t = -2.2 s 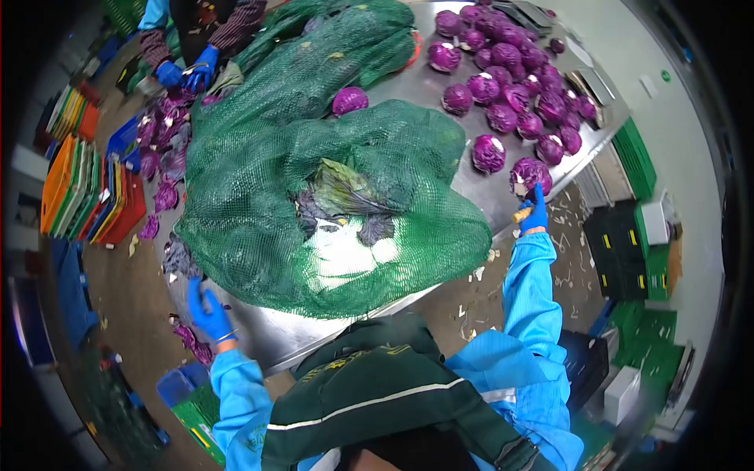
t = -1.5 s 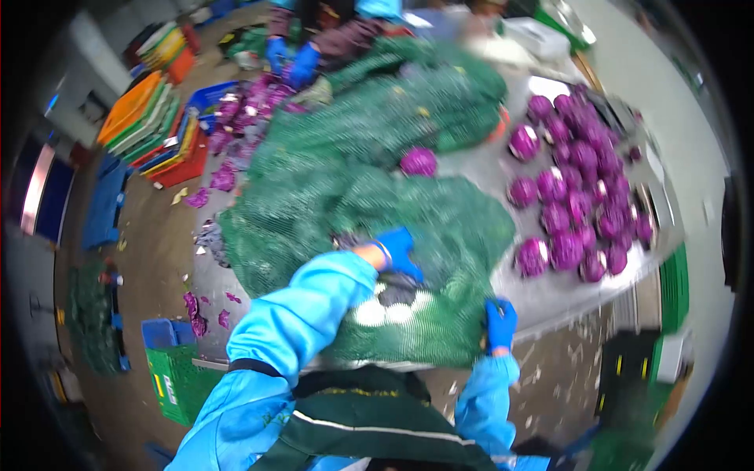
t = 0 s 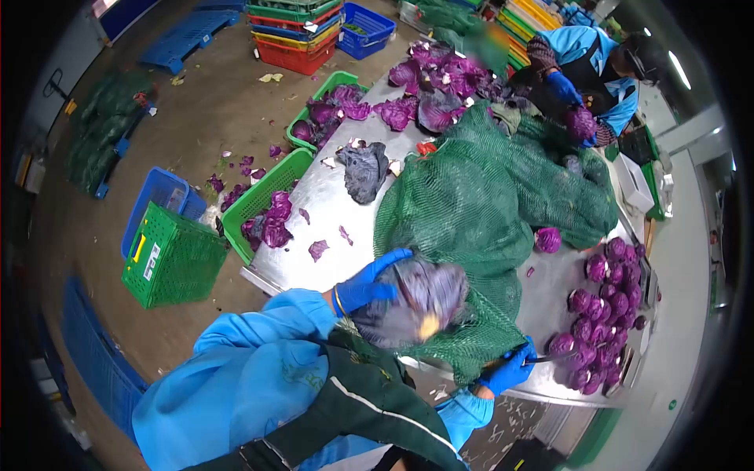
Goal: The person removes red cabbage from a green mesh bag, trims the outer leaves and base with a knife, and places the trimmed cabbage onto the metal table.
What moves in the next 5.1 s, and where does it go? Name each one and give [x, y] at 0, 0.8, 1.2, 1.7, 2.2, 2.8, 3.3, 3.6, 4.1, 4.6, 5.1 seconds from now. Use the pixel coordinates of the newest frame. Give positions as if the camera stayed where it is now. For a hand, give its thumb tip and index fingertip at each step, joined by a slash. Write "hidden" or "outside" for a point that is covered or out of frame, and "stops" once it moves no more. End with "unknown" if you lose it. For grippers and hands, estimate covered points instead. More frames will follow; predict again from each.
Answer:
curved knife with wooden handle: [536, 360] hidden hidden [395, 285] [381, 285] [316, 252] [320, 249] [322, 250] [327, 251] [302, 197] [318, 199]
green mesh bag: [454, 241] [446, 259] [441, 245] stops
red cabbage: [406, 303] [355, 252] [341, 239] [329, 235] [331, 234] [286, 227] [294, 225] [287, 228] [280, 242] [257, 245] [281, 227]
left hand: [398, 288]/[415, 260] [327, 263]/[326, 243] [312, 238]/[317, 226] [303, 261]/[301, 224] [339, 260]/[338, 206] [296, 253]/[282, 204] [301, 246]/[288, 201] [297, 247]/[279, 203] [273, 266]/[250, 224] [264, 261]/[241, 226] [294, 245]/[265, 204]
right hand: [529, 345]/[526, 339] [475, 316]/[485, 310] [354, 262]/[366, 256] [398, 297]/[402, 289] [377, 295]/[389, 277] [310, 265]/[317, 254] [316, 257]/[322, 252] [318, 257]/[321, 256] [319, 263]/[330, 243] [304, 210]/[304, 183] [313, 213]/[316, 213]

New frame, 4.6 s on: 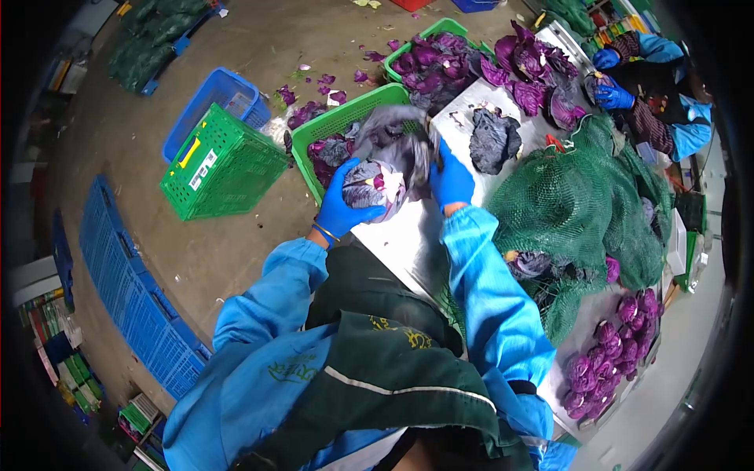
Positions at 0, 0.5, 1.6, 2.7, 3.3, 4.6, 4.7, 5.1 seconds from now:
curved knife with wooden handle: [435, 148] [455, 159] [444, 163] [450, 164] [424, 176] [434, 186] [434, 186] [462, 170]
red cabbage: [373, 190] [414, 178] [426, 173] [415, 190] [412, 195] [416, 188] [417, 189] [427, 198]
left hand: [380, 211]/[356, 161] [424, 204]/[400, 146] [437, 199]/[421, 144] [420, 214]/[397, 153] [423, 223]/[410, 163] [428, 216]/[408, 162] [429, 217]/[408, 164] [428, 228]/[417, 168]
right hand: [432, 164]/[440, 135] [447, 173]/[446, 172] [457, 183]/[457, 179] [449, 177]/[458, 166] [432, 187]/[433, 163] [439, 206]/[454, 178] [439, 200]/[451, 180] [461, 185]/[456, 183]

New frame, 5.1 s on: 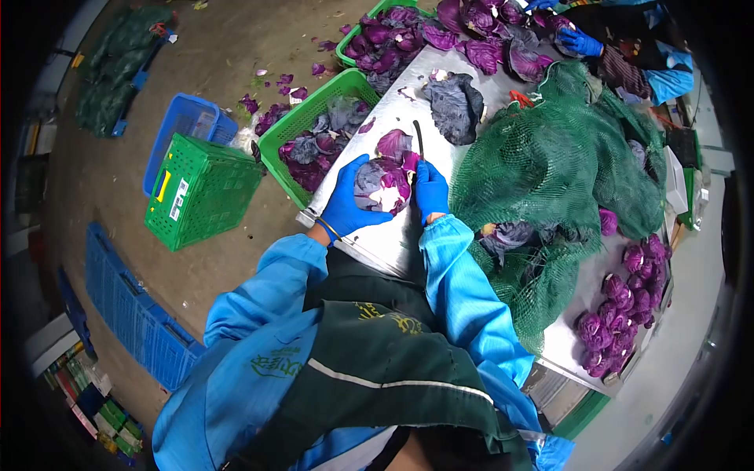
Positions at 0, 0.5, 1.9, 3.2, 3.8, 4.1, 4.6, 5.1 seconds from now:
curved knife with wooden handle: [421, 147] [424, 156] [423, 151] [427, 155] [401, 181] [432, 184] [426, 146] [380, 170]
red cabbage: [382, 186] [376, 189] [381, 196] [363, 196] [368, 194] [364, 191] [350, 187] [347, 162]
left hand: [389, 217]/[366, 158] [377, 220]/[367, 157] [379, 223]/[369, 167] [367, 216]/[341, 175] [366, 205]/[339, 175] [357, 198]/[335, 171] [347, 196]/[331, 162] [319, 158]/[344, 147]
right hand: [421, 163]/[418, 161] [412, 176]/[414, 183] [421, 163]/[412, 169] [408, 174]/[410, 179] [386, 212]/[398, 196] [414, 208]/[418, 195] [402, 160]/[406, 162] [370, 203]/[393, 169]

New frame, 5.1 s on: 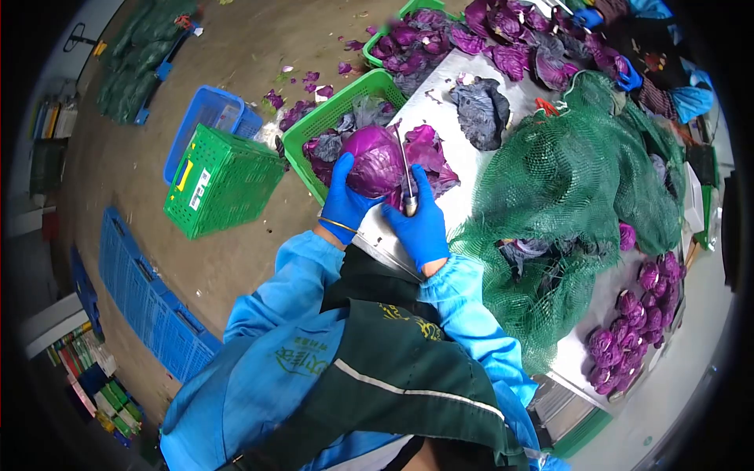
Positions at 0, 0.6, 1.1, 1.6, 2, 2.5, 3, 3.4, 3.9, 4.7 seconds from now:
curved knife with wooden handle: [405, 171] [424, 162] [456, 150] [431, 159] [418, 176] [425, 166] [455, 164] [475, 166] [466, 156] [419, 179]
red cabbage: [372, 161] [396, 177] [391, 179] [373, 186] [388, 187] [391, 187] [364, 179] [345, 172] [356, 160] [365, 152]
left hand: [345, 155]/[370, 146] [384, 183]/[372, 166] [388, 195]/[364, 154] [376, 200]/[357, 157] [401, 212]/[376, 161] [402, 211]/[377, 159] [372, 194]/[344, 155] [357, 189]/[325, 151] [362, 179]/[327, 138] [323, 144]/[361, 135]
right hand: [393, 203]/[418, 171] [413, 196]/[426, 168] [431, 184]/[432, 177] [407, 189]/[421, 172] [410, 195]/[422, 192] [423, 190]/[431, 190] [430, 179]/[435, 182] [440, 186]/[440, 182] [433, 178]/[438, 183] [396, 177]/[405, 157]

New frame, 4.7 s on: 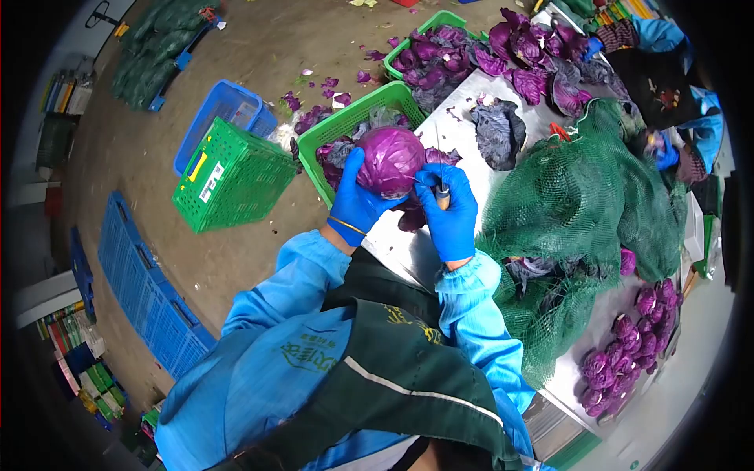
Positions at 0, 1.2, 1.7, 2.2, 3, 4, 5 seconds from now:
curved knife with wooden handle: [442, 192] [448, 210] [470, 145] [557, 249] [577, 400] [561, 301] [538, 325]
red cabbage: [390, 161] [381, 158] [378, 155] [480, 209] [582, 384] [578, 399] [578, 399]
red cabbage: [530, 270] [530, 270] [530, 270] [533, 267] [536, 264] [514, 255] [505, 306]
large grey-purple cabbage leaf: [498, 132] [498, 132] [478, 118] [452, 122] stops
bunch of loose purple cabbage leaves: [434, 171] [433, 186] hidden hidden hidden hidden hidden
left hand: [351, 150]/[386, 144] [367, 191]/[360, 144] [369, 198]/[341, 117] [515, 256]/[525, 192] [544, 282]/[559, 258] [511, 222]/[524, 227] [524, 316]/[540, 287]
right hand: [420, 188]/[430, 170] [431, 212]/[442, 196] [456, 154]/[462, 140] [549, 270]/[533, 253] [589, 398]/[593, 386] [552, 301]/[549, 286] [531, 317]/[534, 301]

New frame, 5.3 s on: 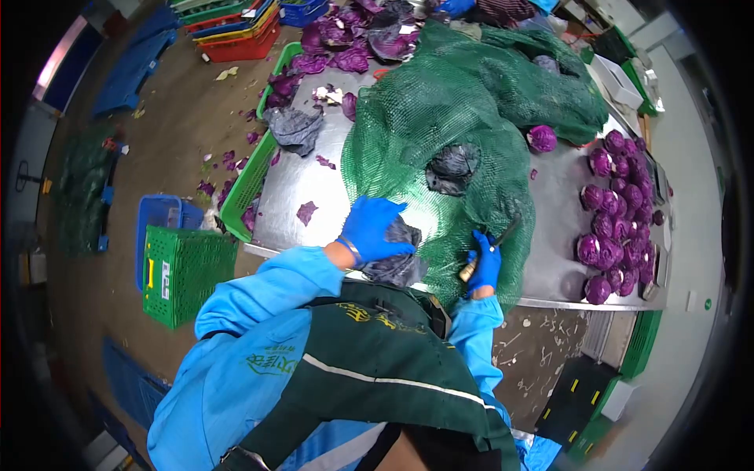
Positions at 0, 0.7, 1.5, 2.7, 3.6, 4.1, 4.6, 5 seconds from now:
curved knife with wooden handle: [488, 250] [389, 214] [341, 212] [325, 180] [308, 138] [291, 184] [299, 179] [281, 166]
green mesh bag: [442, 183] [429, 160] stops
red cabbage: [392, 250] [287, 204] [298, 187] [284, 196] [270, 202] [267, 198] [277, 198] [276, 191]
large grey-purple cabbage leaf: [295, 130] [295, 130] [295, 130] [295, 130] [266, 125] hidden hidden hidden
left hand: [408, 246]/[403, 204] [264, 196]/[263, 191] [307, 176]/[287, 166] [275, 201]/[255, 191] [284, 212]/[252, 190] [279, 201]/[250, 194] [285, 207]/[260, 179] [289, 201]/[261, 170]
right hand: [476, 235]/[479, 230] [380, 220]/[392, 190] [333, 223]/[339, 207] [323, 199]/[322, 164] [306, 156]/[315, 140] [295, 198]/[298, 171] [305, 186]/[299, 157] [283, 169]/[283, 156]

